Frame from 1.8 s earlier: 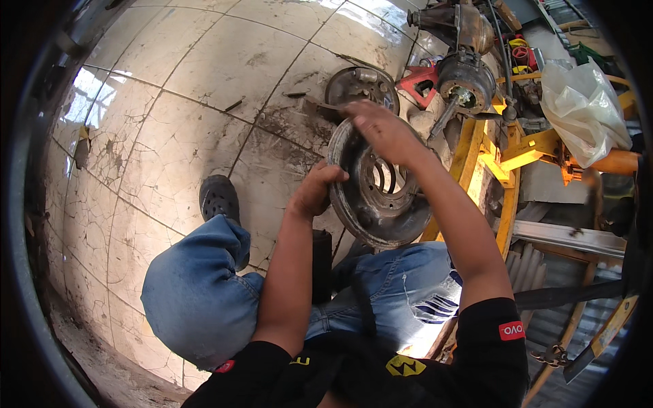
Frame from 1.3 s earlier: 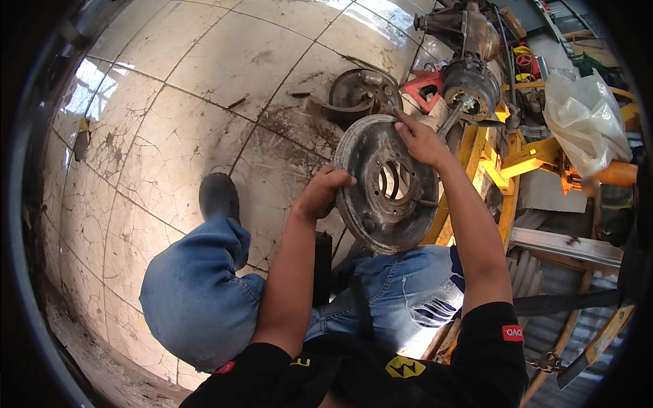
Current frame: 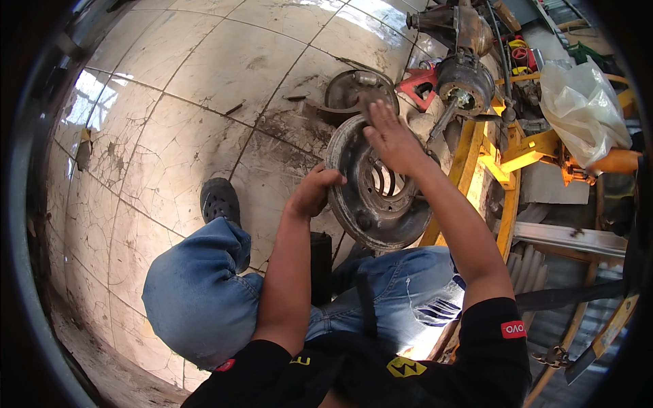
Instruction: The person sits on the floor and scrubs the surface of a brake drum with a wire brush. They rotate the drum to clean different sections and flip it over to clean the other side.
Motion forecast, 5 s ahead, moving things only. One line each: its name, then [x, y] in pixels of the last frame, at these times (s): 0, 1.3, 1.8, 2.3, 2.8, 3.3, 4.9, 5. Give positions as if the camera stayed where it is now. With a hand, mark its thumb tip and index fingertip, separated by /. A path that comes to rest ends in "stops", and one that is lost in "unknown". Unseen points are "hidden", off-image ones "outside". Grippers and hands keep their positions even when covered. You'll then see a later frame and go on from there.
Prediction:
small brown abrasive pad: [374, 103] [371, 109] [379, 105] [369, 107] [370, 107] [371, 106] [376, 132] [374, 135]

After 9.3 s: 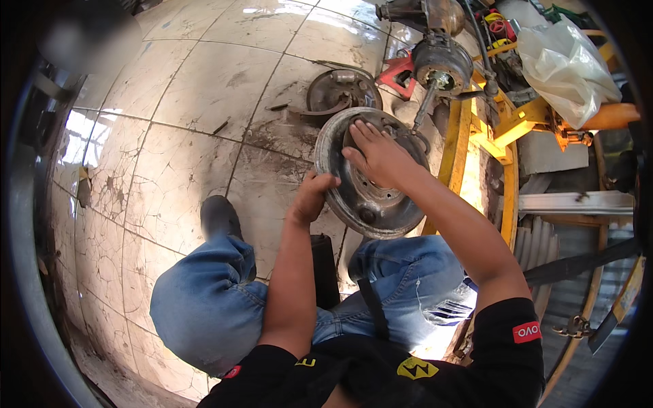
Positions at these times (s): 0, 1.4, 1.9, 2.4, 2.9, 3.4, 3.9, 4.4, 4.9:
small brown abrasive pad: [358, 130] [364, 125] [364, 125] [361, 133] [362, 125] [366, 134] [363, 128] [365, 131] [366, 143]
right hand: [347, 151]/[358, 123] [353, 144]/[363, 120] [355, 145]/[365, 118] [354, 149]/[360, 125] [349, 150]/[361, 122] [357, 150]/[365, 128] [355, 152]/[364, 124] [361, 153]/[365, 128] [361, 169]/[367, 139]

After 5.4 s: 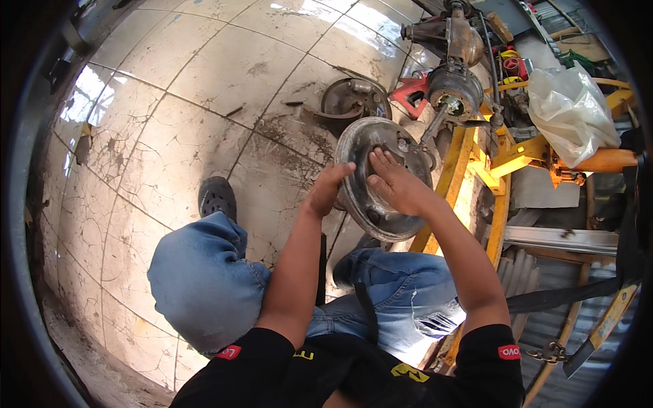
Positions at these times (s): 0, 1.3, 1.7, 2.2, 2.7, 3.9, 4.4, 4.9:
small brown abrasive pad: [377, 156] [377, 135] [367, 133] [371, 135] [372, 135] [369, 136] [371, 137] [378, 136]
left hand: [347, 163]/[360, 161] [346, 155]/[360, 155] [341, 166]/[355, 164] [341, 169]/[355, 164] [343, 177]/[353, 175] [345, 182]/[353, 175] [351, 188]/[354, 176] [348, 186]/[351, 177]
right hand: [371, 178]/[375, 153] [368, 145]/[378, 129] [357, 141]/[368, 126] [358, 143]/[369, 127] [362, 145]/[374, 129] stops

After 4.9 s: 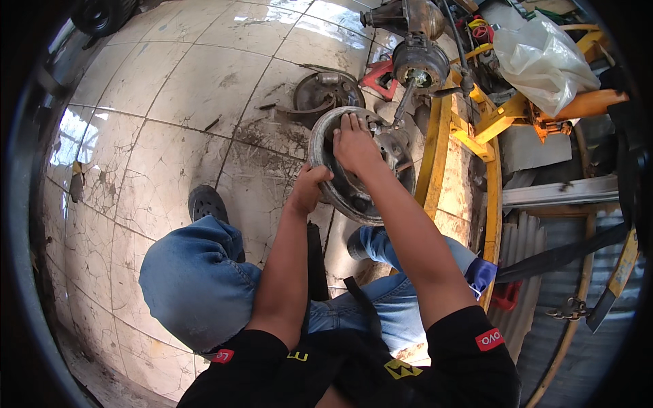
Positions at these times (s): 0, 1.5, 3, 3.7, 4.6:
right hand: [335, 134]/[344, 118] [341, 145]/[343, 127] [339, 147]/[338, 128] [349, 150]/[346, 136] [344, 136]/[351, 119]

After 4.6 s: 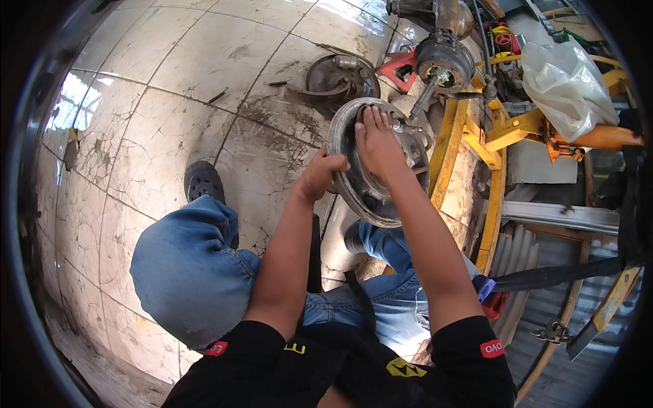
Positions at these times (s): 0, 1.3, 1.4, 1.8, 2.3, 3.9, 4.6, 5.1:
left hand: [341, 162]/[348, 151] [343, 165]/[347, 153] [341, 163]/[345, 153] [341, 165]/[347, 154] [339, 165]/[345, 153] [347, 169]/[355, 152] stops

